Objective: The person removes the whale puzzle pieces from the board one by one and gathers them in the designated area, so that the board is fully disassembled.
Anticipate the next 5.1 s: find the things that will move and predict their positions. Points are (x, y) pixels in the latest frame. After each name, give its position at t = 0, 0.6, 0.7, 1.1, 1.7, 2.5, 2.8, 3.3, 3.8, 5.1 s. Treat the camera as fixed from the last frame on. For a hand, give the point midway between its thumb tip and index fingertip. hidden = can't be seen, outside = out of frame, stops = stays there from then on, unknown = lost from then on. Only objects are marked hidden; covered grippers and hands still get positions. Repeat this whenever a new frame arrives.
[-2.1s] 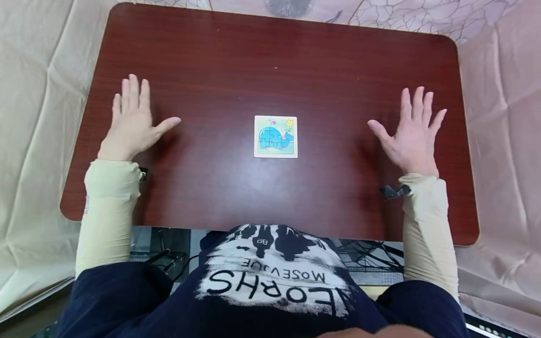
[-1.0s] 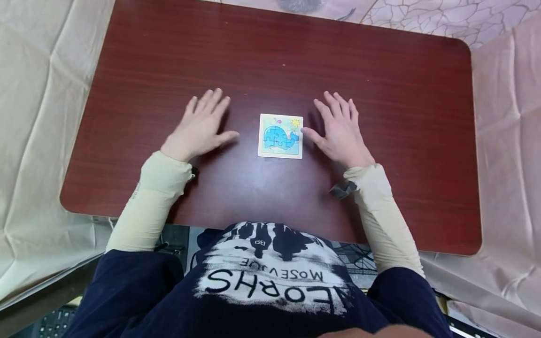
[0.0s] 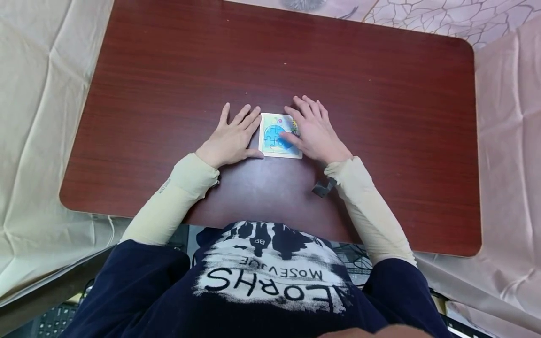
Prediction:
pale and blue corner puzzle piece: (270, 123) (270, 123) (270, 123) (270, 123) (270, 123) (270, 123) (270, 123) (270, 122) (270, 122) (276, 109)
right hand: (288, 122) (276, 121) (275, 122) (274, 123) (276, 123) (276, 123) (276, 123) (274, 123) (274, 122) (279, 103)

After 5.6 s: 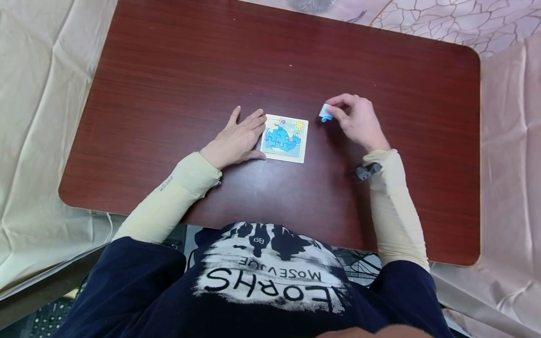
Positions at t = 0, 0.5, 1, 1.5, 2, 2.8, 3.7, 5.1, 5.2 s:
pale and blue corner puzzle piece: (325, 113) (367, 126) (369, 129) (367, 130) (363, 131) stops
right hand: (331, 107) (371, 123) (374, 125) (372, 126) (367, 127) (366, 122) (292, 118) (287, 119) (287, 119)

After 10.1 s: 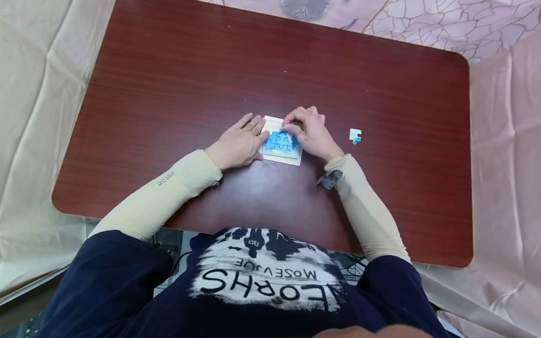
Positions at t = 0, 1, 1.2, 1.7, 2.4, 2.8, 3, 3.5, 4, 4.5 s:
puzzle piece with pink spot: (286, 127) (285, 128) (285, 128) (286, 127) (286, 128) (287, 128) (286, 127) (285, 127) (283, 111) (352, 110)
left hand: (272, 145) (275, 144) (282, 143) (281, 146) (282, 143) (290, 155) (294, 159) (295, 156) (295, 158) (295, 148)
right hand: (289, 128) (289, 131) (288, 130) (288, 126) (289, 127) (290, 127) (291, 127) (290, 125) (288, 114) (356, 105)

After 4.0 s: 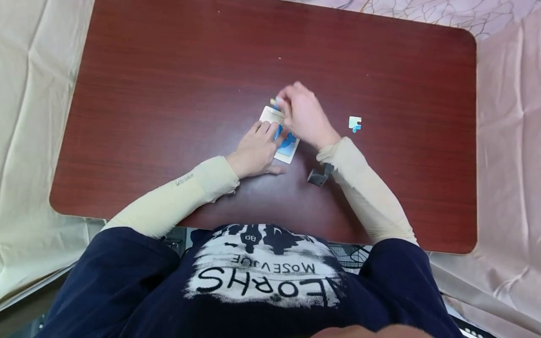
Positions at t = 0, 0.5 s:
puzzle piece with pink spot: (278, 103) (350, 99)
right hand: (283, 105) (354, 93)

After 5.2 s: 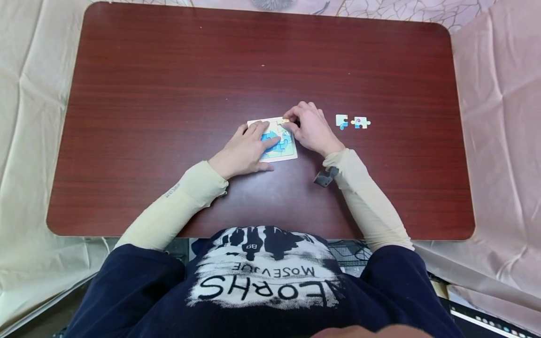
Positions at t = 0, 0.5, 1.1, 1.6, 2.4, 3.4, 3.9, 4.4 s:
puzzle piece with yellow sun: (285, 123) (284, 123) (284, 123) (286, 122) (387, 120) (382, 122) stops
left hand: (283, 153) (284, 154) (284, 155) (285, 153) (281, 143) (278, 145) (278, 146) (267, 137)
right hand: (288, 124) (288, 124) (287, 127) (292, 122) (393, 114) (387, 115) (387, 118) (382, 107)

